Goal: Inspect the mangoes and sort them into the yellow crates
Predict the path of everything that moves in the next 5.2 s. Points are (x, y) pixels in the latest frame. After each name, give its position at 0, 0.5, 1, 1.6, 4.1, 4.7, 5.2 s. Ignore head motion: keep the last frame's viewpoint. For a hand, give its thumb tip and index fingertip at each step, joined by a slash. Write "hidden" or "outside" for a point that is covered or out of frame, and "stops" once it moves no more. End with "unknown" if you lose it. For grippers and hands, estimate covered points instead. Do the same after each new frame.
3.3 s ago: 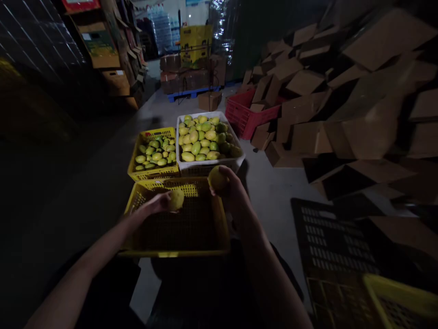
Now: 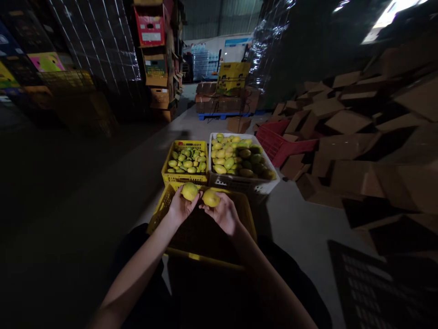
large yellow-green mango: (190, 191) (191, 189) (189, 188) (183, 203) (177, 210) (179, 208) (180, 205)
smaller golden-yellow mango: (211, 198) (211, 196) (209, 195) (208, 196) (197, 214) (203, 210) (205, 208)
left hand: (183, 186)/(193, 184) (183, 183)/(196, 187) (197, 195)/(189, 183) (181, 208)/(183, 193) (175, 193)/(183, 199) (175, 193)/(186, 197) (174, 194)/(187, 197)
right hand: (214, 193)/(208, 193) (218, 188)/(204, 197) (212, 188)/(208, 196) (210, 190)/(208, 194) (196, 196)/(190, 204) (204, 192)/(195, 200) (206, 195)/(195, 200)

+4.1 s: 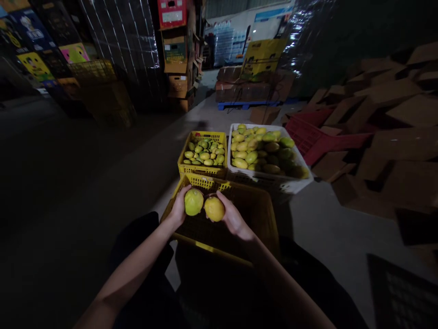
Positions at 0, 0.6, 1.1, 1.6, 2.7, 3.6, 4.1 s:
large yellow-green mango: (194, 202) (195, 200) (197, 197) (200, 196) (208, 202) (209, 191) (202, 189)
smaller golden-yellow mango: (214, 208) (221, 205) (223, 203) (226, 202) (225, 201) (230, 191) (223, 194)
left hand: (192, 185)/(199, 191) (192, 184)/(204, 190) (191, 185)/(204, 189) (194, 185)/(207, 190) (207, 192)/(212, 198) (215, 204)/(206, 181) (195, 184)/(202, 179)
right hand: (215, 190)/(208, 197) (224, 186)/(213, 194) (225, 189)/(212, 194) (229, 188)/(219, 195) (219, 191)/(221, 196) (224, 204)/(227, 183) (228, 201)/(224, 192)

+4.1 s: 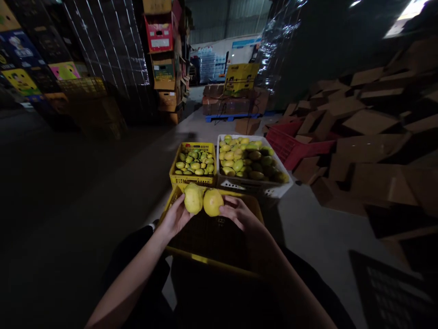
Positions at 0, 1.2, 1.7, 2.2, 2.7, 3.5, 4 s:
large yellow-green mango: (194, 198) (192, 210) (195, 215) (208, 205) (220, 198) (221, 207) hidden
smaller golden-yellow mango: (213, 202) (207, 207) (204, 200) (201, 194) (200, 197) (189, 200) (186, 205)
right hand: (217, 209)/(213, 200) (207, 206)/(205, 194) (187, 226)/(195, 201) (199, 211)/(209, 192) (215, 198)/(221, 188) (225, 194)/(217, 198) unknown

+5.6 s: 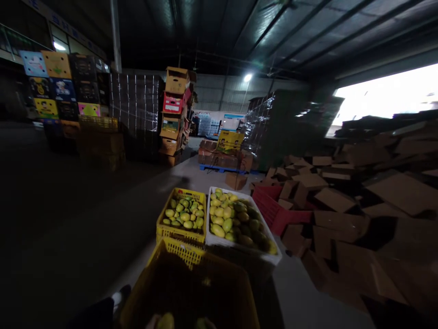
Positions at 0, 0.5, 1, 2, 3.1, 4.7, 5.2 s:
large yellow-green mango: hidden hidden outside (207, 271) (210, 279) stops
smaller golden-yellow mango: (166, 322) outside outside (180, 254) (175, 261) (189, 272) (190, 271)

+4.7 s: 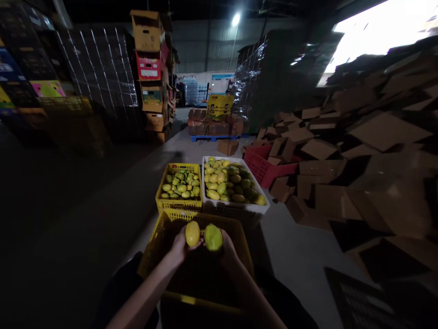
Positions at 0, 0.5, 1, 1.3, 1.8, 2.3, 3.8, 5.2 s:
large yellow-green mango: (213, 238) (213, 236) (210, 237) (206, 234) (206, 224) (207, 222) (205, 232) (204, 237)
smaller golden-yellow mango: (192, 234) (192, 233) (189, 235) (184, 226) (187, 222) (189, 222) (189, 228) (189, 235)
left hand: (189, 226)/(194, 224) (187, 223)/(194, 226) (184, 222)/(195, 226) (186, 221)/(190, 224) (196, 231)/(188, 215) (198, 231)/(190, 214) (184, 227)/(188, 222) (183, 224)/(197, 239)
right hand: (213, 226)/(212, 230) (215, 223)/(213, 228) (208, 221)/(203, 227) (202, 227)/(206, 224) (198, 231)/(205, 219) (199, 229)/(209, 216) (203, 238)/(200, 228) (207, 228)/(199, 231)

